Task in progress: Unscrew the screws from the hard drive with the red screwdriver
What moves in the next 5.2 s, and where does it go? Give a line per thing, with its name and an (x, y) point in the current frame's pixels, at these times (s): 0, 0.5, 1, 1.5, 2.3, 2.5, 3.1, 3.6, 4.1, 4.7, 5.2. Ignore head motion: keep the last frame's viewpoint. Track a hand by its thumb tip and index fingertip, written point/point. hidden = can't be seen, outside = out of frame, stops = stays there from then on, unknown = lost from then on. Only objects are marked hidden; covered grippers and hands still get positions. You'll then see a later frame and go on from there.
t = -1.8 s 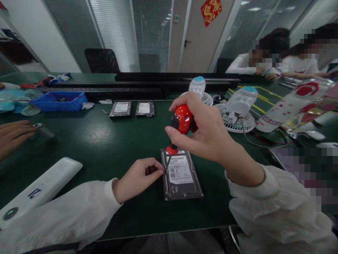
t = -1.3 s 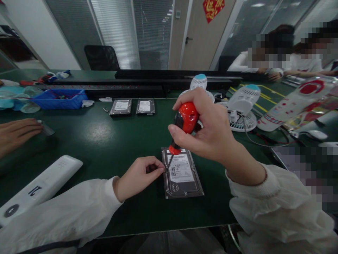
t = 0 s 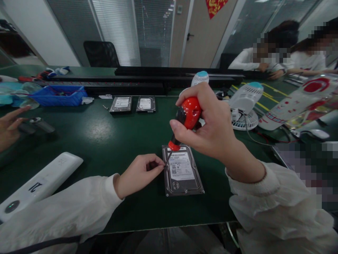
red and black screwdriver: (183, 123) (181, 123) (180, 124) (180, 124) (181, 125) (183, 125) (181, 124) (180, 124) (181, 123) (178, 128) (181, 127)
right hand: (170, 121)/(178, 107) (165, 126)/(173, 105) (170, 130)/(172, 109) (172, 129)/(169, 107) (173, 130)/(170, 105) (170, 130)/(174, 108) (173, 123)/(173, 107) (168, 128)/(171, 106) (167, 131)/(174, 108) (166, 136)/(170, 114) (173, 127)/(175, 114)

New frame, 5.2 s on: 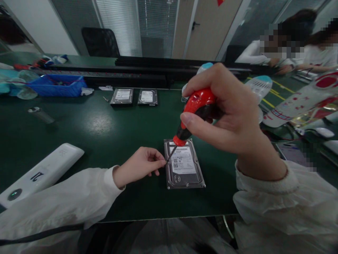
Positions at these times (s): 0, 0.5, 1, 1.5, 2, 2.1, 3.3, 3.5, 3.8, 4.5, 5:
right hand: (182, 118)/(184, 103) (181, 119)/(184, 105) (184, 121)/(184, 107) (182, 120)/(188, 108) (183, 120)/(188, 106) (182, 120)/(188, 106) (182, 121)/(190, 107) (182, 120)/(189, 106) (183, 119)/(189, 107) (183, 120)/(190, 107) (181, 115)/(183, 101)

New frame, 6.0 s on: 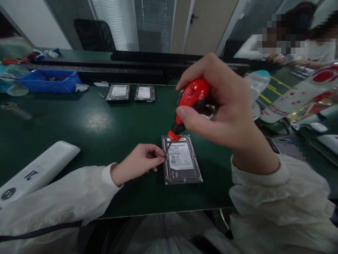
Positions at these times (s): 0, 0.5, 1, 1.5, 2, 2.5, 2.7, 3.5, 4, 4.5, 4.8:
red and black screwdriver: (185, 108) (189, 112) (190, 112) (188, 110) (191, 110) (189, 110) (191, 110) stops
right hand: (177, 111)/(179, 96) (186, 104)/(175, 96) (179, 106)/(175, 91) (185, 105)/(179, 100) (183, 105)/(182, 90) (182, 109)/(179, 95) (182, 108)/(180, 93) (177, 112)/(183, 99) (179, 105)/(187, 99) (179, 110)/(189, 97) (178, 111)/(191, 96)

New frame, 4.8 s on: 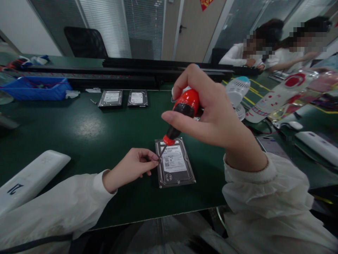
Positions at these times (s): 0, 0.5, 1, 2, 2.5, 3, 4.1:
right hand: (166, 116)/(178, 102) (168, 119)/(176, 99) (168, 116)/(173, 98) (175, 117)/(174, 105) (170, 116)/(170, 103) (176, 113)/(174, 105) (173, 115)/(171, 104)

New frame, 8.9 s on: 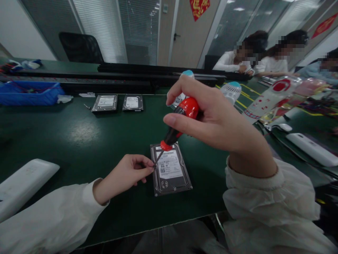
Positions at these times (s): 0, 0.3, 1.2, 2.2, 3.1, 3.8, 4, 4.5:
right hand: (166, 116)/(171, 109) (166, 115)/(174, 108) (166, 120)/(174, 107) (167, 121)/(173, 108) (169, 121)/(174, 108) (170, 125)/(171, 115) (172, 122)/(173, 114) (168, 121)/(170, 108)

